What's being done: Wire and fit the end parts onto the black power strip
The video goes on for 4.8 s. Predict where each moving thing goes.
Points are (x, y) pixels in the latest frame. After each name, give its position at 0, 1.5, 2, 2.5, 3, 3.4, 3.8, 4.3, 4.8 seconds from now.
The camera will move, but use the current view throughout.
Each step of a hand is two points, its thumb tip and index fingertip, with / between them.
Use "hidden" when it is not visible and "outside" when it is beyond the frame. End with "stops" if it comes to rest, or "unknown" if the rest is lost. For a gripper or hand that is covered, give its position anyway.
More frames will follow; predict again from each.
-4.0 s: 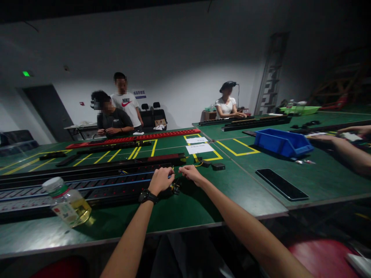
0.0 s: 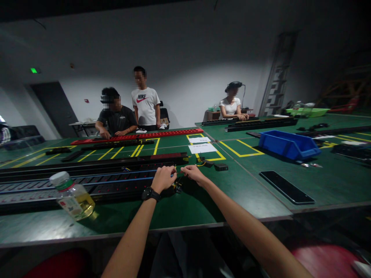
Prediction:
black plastic end cap: (209, 164) (209, 164) (206, 159) (190, 158) (182, 167) (181, 167) (181, 171) (180, 174) (180, 175)
right hand: (179, 168)/(182, 174) (209, 161)/(209, 164) (211, 158)/(212, 155) (195, 160)/(193, 157) (188, 167)/(184, 165) (186, 168)/(183, 166) (185, 175)/(180, 170) (184, 181)/(177, 172) (185, 178)/(178, 171)

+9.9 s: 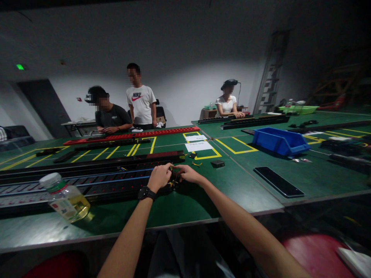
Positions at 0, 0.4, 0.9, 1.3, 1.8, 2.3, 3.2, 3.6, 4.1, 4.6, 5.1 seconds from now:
left hand: (169, 170)/(174, 167) (169, 170)/(173, 167) (168, 170)/(171, 167) (166, 170)/(170, 169) (166, 170)/(169, 169) (165, 169)/(168, 167) (171, 168)/(172, 166) (171, 167)/(172, 169) (165, 161)/(166, 161) (169, 162)/(168, 162) (169, 162)/(168, 162)
right hand: (182, 178)/(170, 169) (182, 178)/(171, 169) (182, 178)/(171, 170) (195, 161)/(189, 160) (190, 170)/(188, 169) (188, 164)/(186, 166) (176, 168)/(176, 167) (178, 166)/(175, 166) (179, 170)/(176, 167) (172, 163)/(171, 166) unknown

